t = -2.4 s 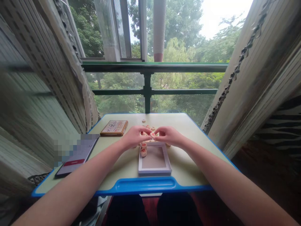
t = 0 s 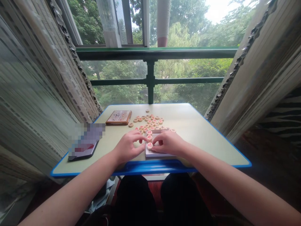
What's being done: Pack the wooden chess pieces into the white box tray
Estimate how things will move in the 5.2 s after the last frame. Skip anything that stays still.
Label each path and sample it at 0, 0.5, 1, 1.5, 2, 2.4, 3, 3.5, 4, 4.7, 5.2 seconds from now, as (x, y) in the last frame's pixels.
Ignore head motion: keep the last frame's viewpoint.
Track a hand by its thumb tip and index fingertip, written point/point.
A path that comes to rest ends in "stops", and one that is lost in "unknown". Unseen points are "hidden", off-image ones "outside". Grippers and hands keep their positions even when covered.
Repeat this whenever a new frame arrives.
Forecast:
left hand: (145, 144)/(147, 143) (143, 143)/(147, 143) (142, 144)/(147, 143) (141, 143)/(147, 143) (141, 130)/(145, 125) (139, 117)/(142, 115) (133, 121)/(139, 121) (138, 127)/(140, 127) (141, 125)/(140, 127) (140, 125)/(140, 127) (142, 124)/(139, 124)
right hand: (151, 147)/(154, 147) (151, 146)/(152, 146) (150, 146)/(153, 145) (152, 146)/(153, 145) (156, 131)/(156, 130) (157, 118)/(156, 116) (158, 121)/(155, 120) (145, 124)/(143, 123) stops

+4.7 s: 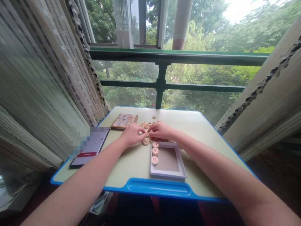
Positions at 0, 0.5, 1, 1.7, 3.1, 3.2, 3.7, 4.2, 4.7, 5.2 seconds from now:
round wooden chess piece with red character: (148, 134) (148, 134) (148, 133) (148, 131) (155, 137) (156, 141) (157, 154) (156, 158) stops
left hand: (147, 134)/(146, 136) (149, 134)/(145, 133) (147, 133)/(147, 131) (148, 131)/(148, 130) (154, 141)/(154, 137) (156, 145)/(155, 141) (157, 161)/(157, 154) (156, 164)/(154, 160) (154, 162)/(154, 162) (153, 160)/(154, 161)
right hand: (149, 134)/(148, 134) (150, 132)/(149, 133) (151, 131)/(150, 133) (150, 132)/(149, 131) (156, 140)/(157, 137) (158, 144)/(158, 141) (159, 159)/(159, 154) (157, 164)/(159, 159) stops

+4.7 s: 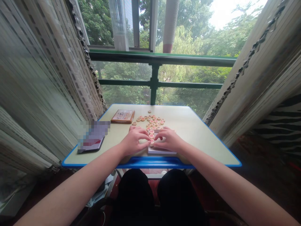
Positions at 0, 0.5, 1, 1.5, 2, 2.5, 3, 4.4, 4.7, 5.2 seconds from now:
left hand: (151, 142)/(151, 143) (150, 141)/(151, 143) (150, 141)/(151, 142) (149, 127)/(150, 126) (154, 116)/(155, 116) (155, 119)/(155, 120) (154, 119)/(153, 116) (155, 120)/(155, 122) (154, 119)/(155, 122) (151, 119)/(156, 122)
right hand: (153, 145)/(155, 141) (153, 144)/(155, 142) (154, 144)/(155, 142) (158, 126)/(157, 126) (160, 117)/(159, 116) (158, 120)/(158, 120) (160, 120)/(160, 120) (159, 121)/(158, 122) (158, 121)/(157, 121) (156, 121)/(157, 122)

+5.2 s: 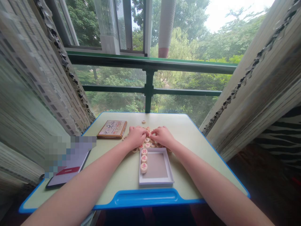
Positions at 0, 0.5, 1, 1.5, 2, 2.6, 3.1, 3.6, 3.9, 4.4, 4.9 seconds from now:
round wooden chess piece with red character: (148, 134) (149, 133) (150, 132) (150, 134) (151, 137) (150, 148) (145, 166) (143, 175) stops
left hand: (144, 134)/(149, 137) (146, 134)/(149, 136) (150, 134)/(151, 132) (150, 136)/(150, 133) (151, 141)/(150, 137) (150, 151)/(149, 149) (146, 172)/(143, 167) (143, 181)/(142, 175) (141, 183)/(141, 175) (142, 181)/(140, 175) (141, 180)/(139, 176)
right hand: (150, 135)/(151, 135) (151, 135)/(152, 134) (152, 134)/(151, 132) (153, 136)/(151, 133) (152, 140)/(151, 135) (152, 151)/(150, 146) (149, 171)/(146, 163) (146, 182)/(144, 173) (145, 183)/(145, 176) (144, 183)/(144, 176) (147, 182)/(145, 176)

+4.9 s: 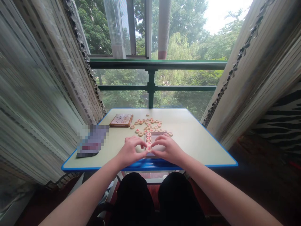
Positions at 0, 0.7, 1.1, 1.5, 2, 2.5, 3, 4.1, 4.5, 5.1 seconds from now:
left hand: (147, 151)/(146, 148) (148, 151)/(147, 149) (149, 152)/(148, 151) (150, 152)/(149, 151) (149, 150)/(148, 147) (149, 149)/(148, 144) (150, 151)/(148, 139) (148, 117)/(148, 116) (141, 116)/(142, 116) (140, 116)/(141, 116)
right hand: (152, 151)/(151, 148) (152, 151)/(151, 150) (151, 151)/(151, 151) (152, 152)/(151, 152) (152, 148)/(152, 148) (152, 147)/(151, 145) (155, 144)/(154, 145) (160, 117)/(158, 117) (159, 122)/(157, 122) (157, 122)/(155, 122)

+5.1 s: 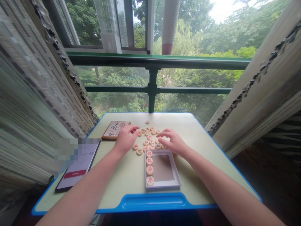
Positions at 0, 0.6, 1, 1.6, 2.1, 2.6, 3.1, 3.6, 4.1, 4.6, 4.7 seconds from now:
round wooden chess piece with red character: (146, 149) (146, 149) (150, 146) (151, 146) (151, 145) (150, 141) (151, 139) (151, 139) (149, 143) (152, 161) (152, 166)
left hand: (138, 130)/(139, 129) (145, 143)/(147, 144) (147, 146)/(147, 145) (144, 139)/(147, 140) (144, 139)/(147, 140) (150, 144)/(149, 140) (150, 141)/(151, 136) (151, 142)/(150, 138) (150, 147)/(149, 143) (153, 166)/(151, 160) (153, 171)/(151, 164)
right hand: (159, 138)/(156, 138) (154, 145)/(152, 145) (153, 145)/(152, 145) (152, 146)/(152, 144) (153, 147)/(151, 144) (152, 144)/(152, 140) (153, 142)/(152, 138) (154, 142)/(153, 137) (154, 148)/(152, 142) (154, 164)/(153, 158) (153, 169)/(153, 162)

